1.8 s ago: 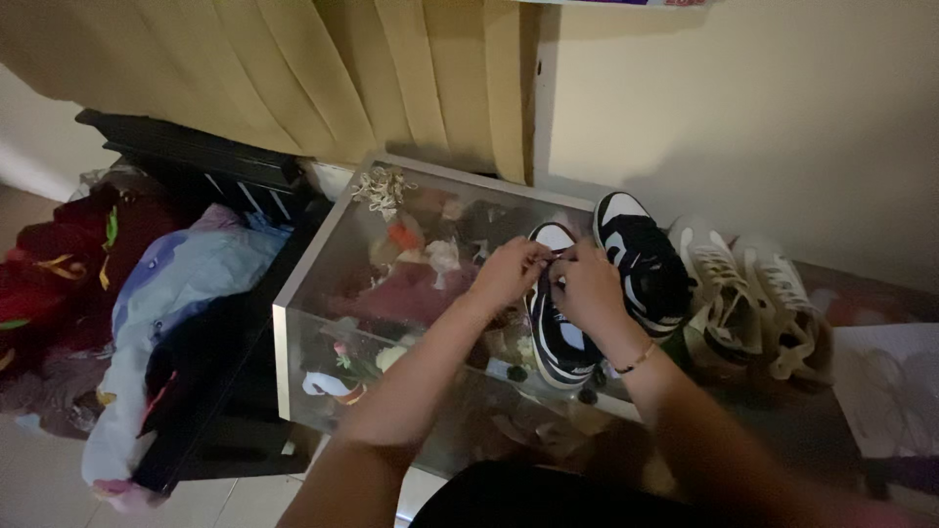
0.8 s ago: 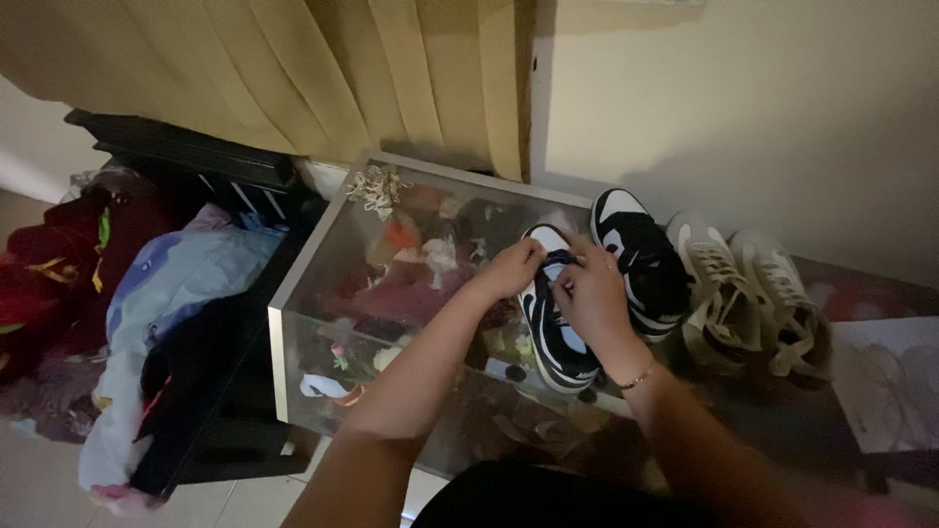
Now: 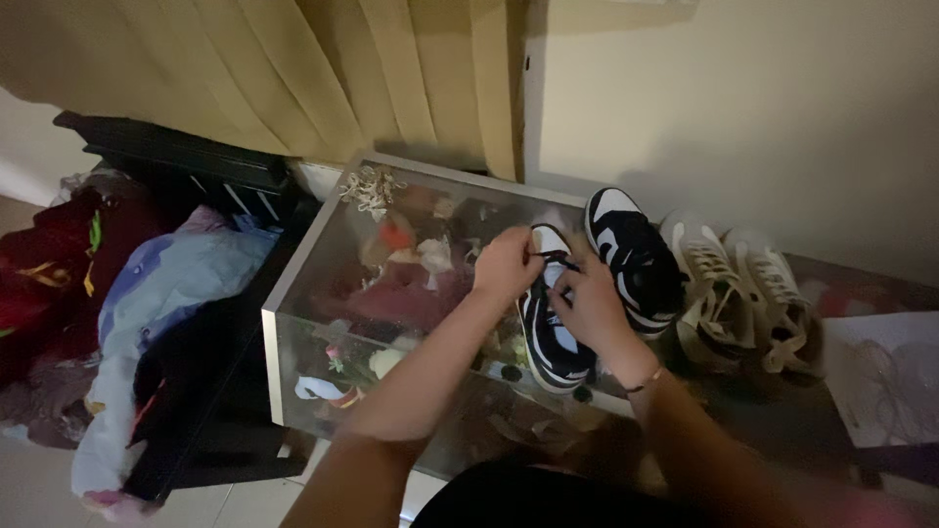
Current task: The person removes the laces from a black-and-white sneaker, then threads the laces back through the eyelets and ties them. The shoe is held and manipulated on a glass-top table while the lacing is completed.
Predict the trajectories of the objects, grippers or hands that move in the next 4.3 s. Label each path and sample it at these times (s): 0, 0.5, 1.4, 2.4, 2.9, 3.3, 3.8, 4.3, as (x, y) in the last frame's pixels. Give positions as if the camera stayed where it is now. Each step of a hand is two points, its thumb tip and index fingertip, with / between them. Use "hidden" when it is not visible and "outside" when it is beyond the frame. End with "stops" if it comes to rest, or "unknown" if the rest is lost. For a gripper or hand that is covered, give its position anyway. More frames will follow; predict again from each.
black shoelace: (556, 263) (560, 263) (553, 266) (559, 267) (564, 271) (568, 276) (570, 285) (578, 291)
left hand: (535, 259)/(524, 252) (539, 260)/(548, 253) (541, 283)/(530, 249) (541, 285)/(538, 255) (547, 298)/(556, 274) (545, 306)/(549, 290) (549, 282)/(553, 249) (566, 258)/(568, 251)
right hand: (550, 296)/(560, 291) (552, 300)/(561, 293) (553, 295)/(562, 291) (567, 291)/(571, 292) (579, 276)/(581, 264) (579, 272)/(579, 265) (582, 269)/(578, 280) (586, 277)/(580, 277)

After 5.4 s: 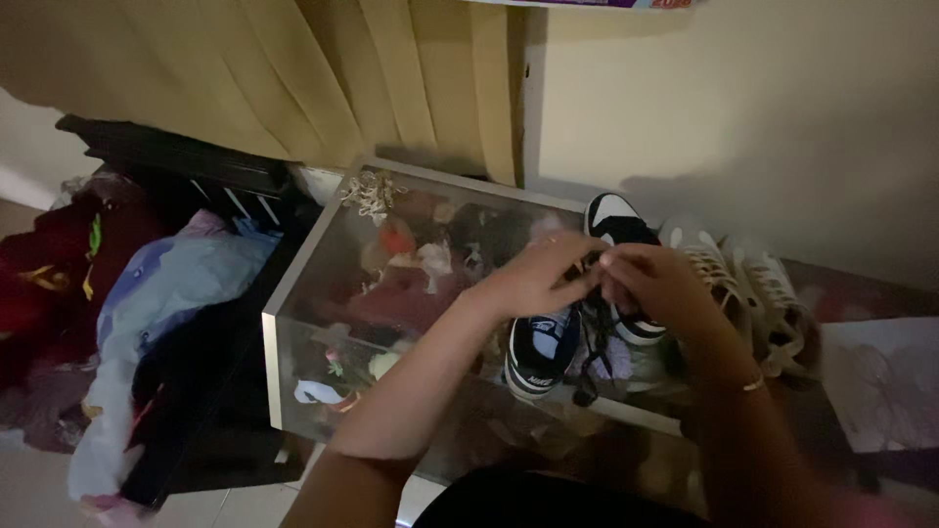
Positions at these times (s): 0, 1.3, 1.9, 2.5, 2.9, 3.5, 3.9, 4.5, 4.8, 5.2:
black shoelace: (594, 293) (576, 216) (591, 272) (580, 270) (581, 274) (577, 276) (578, 276) (575, 275) (574, 276) (567, 273)
left hand: (588, 271)/(597, 250) (516, 175)/(513, 185) (529, 236)/(513, 221) (562, 281)/(565, 272) (559, 283)/(562, 280) (560, 282)/(563, 275) (564, 279)/(568, 278) (572, 287)/(562, 274) (558, 269)/(556, 277) (560, 272)/(558, 266)
right hand: (605, 256)/(606, 286) (644, 253)/(628, 278) (615, 257)/(599, 250) (583, 270)/(594, 264) (591, 277)/(588, 273) (590, 276)/(589, 262) (588, 277)/(591, 260) (572, 286)/(588, 259) (563, 297)/(585, 258) (567, 274)/(567, 260)

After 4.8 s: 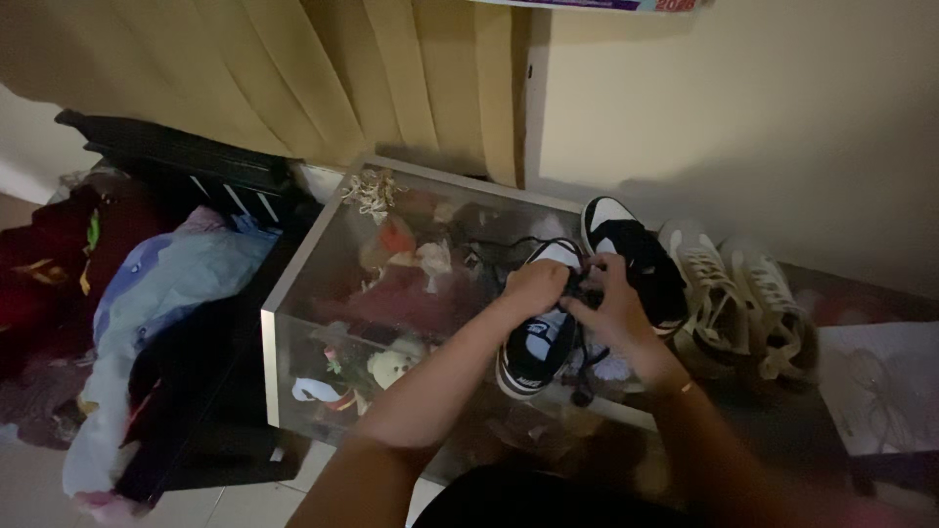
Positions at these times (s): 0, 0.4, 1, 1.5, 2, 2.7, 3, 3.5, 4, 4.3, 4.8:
black-and-white sneaker: (541, 321) (548, 319) (552, 314) (553, 311) (553, 312) (560, 312) (559, 310) (549, 308) stops
black shoelace: (578, 279) (571, 275) (582, 280) (591, 276) (581, 290) (583, 282) (579, 284) (611, 290) (598, 296) (568, 296) (604, 287)
left hand: (563, 271)/(560, 278) (565, 274)/(562, 268) (566, 310)/(564, 284) (566, 308)/(564, 279) (552, 298)/(534, 253) (551, 311)/(566, 264) (560, 318)/(561, 263) (543, 309)/(548, 261) (546, 313)/(546, 262) (556, 314)/(549, 263) (546, 304)/(546, 264)
right hand: (567, 299)/(589, 261) (571, 277)/(572, 262) (590, 274)/(589, 269) (658, 249)/(652, 264) (591, 298)/(598, 294) (594, 281)/(593, 292) (594, 296)/(585, 293) (683, 255)/(668, 260) (592, 296)/(600, 294) (567, 305)/(569, 314) (659, 269)/(633, 272)

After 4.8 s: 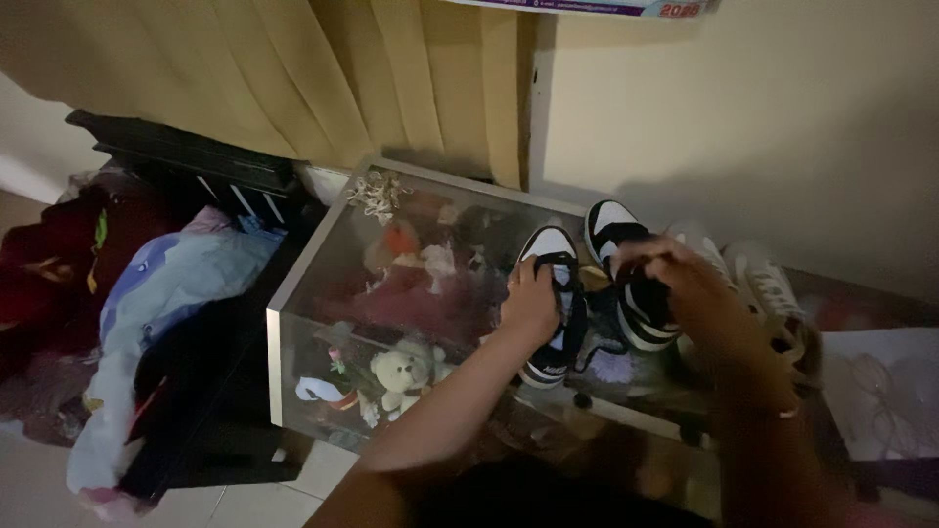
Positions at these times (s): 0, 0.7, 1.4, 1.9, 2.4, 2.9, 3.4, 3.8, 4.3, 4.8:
black shoelace: (606, 287) (583, 301) (593, 314) (584, 281) (589, 266) (596, 244) (601, 230) (620, 236) (649, 225) (606, 304)
left hand: (547, 304)/(547, 265) (553, 313)/(547, 264) (554, 299)/(553, 278) (557, 274)/(553, 261) (561, 252)/(566, 250) (561, 252)/(562, 243) (555, 268)/(552, 262) (548, 268)/(545, 254) (534, 264)/(540, 258) (543, 265)/(533, 255)
right hand: (661, 270)/(635, 272) (570, 306)/(570, 306) (587, 320)/(589, 334) (603, 289)/(602, 304) (604, 269)/(604, 241) (640, 239)/(640, 268) (671, 230)/(649, 237) (697, 224)/(685, 231) (749, 220)/(733, 213) (635, 293)/(625, 323)

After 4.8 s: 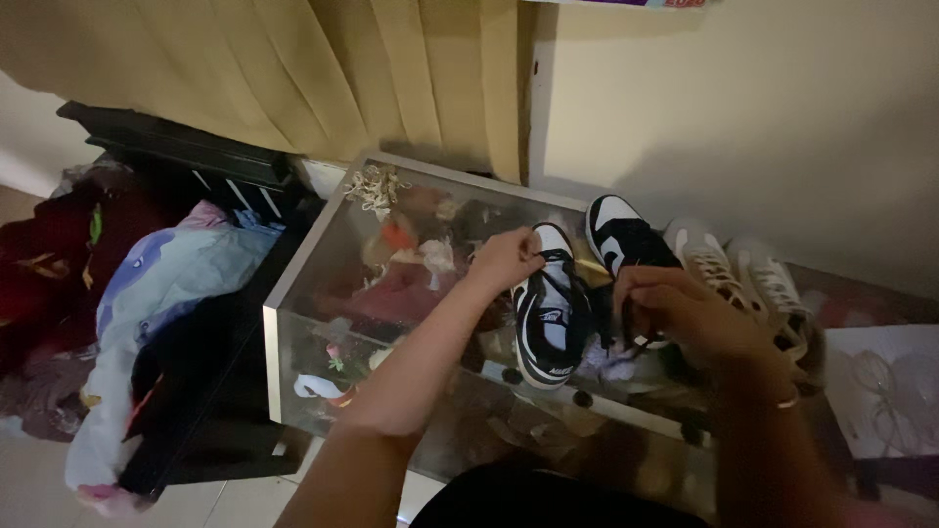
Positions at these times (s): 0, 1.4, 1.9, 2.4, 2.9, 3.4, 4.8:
black-and-white sneaker: (550, 307) (569, 260) (589, 241) (597, 234) (591, 238) (553, 277) (546, 318)
black shoelace: (605, 301) (586, 255) (586, 255) (586, 255) (586, 255) (586, 255) (569, 260)
left hand: (542, 263)/(532, 253) (552, 280)/(525, 205) (568, 290)/(540, 187) (551, 288)/(532, 183) (556, 289)/(535, 184) (540, 277)/(522, 223) (550, 260)/(556, 258)
right hand: (634, 290)/(624, 320) (598, 304)/(614, 238) (619, 314)/(643, 237) (610, 323)/(645, 236) (611, 323)/(640, 242) (578, 305)/(587, 254) (567, 250)/(571, 271)

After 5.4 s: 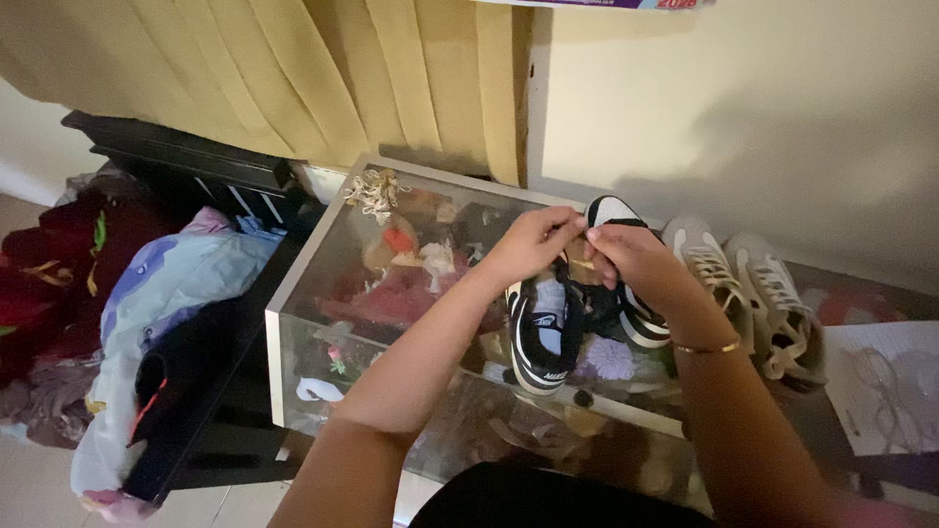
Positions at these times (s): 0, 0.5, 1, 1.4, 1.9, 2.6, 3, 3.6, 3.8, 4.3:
black shoelace: (582, 235) (584, 234) (560, 204) (559, 204) (573, 233) (581, 242) (570, 243) (566, 246) stops
left hand: (569, 224)/(568, 228) (563, 219)/(572, 223) (507, 166)/(518, 191) (488, 190)/(502, 199) (612, 311)/(596, 293) (564, 268)/(571, 270) (546, 276)/(545, 274) (546, 280)/(548, 274) stops
right hand: (596, 232)/(595, 260) (607, 232)/(601, 259) (620, 242)/(613, 269) (647, 234)/(625, 238) (649, 205)/(638, 199) (604, 246)/(599, 242) (582, 262)/(583, 253) (571, 269)/(574, 263) (571, 269)/(572, 261) (572, 277)/(572, 267)

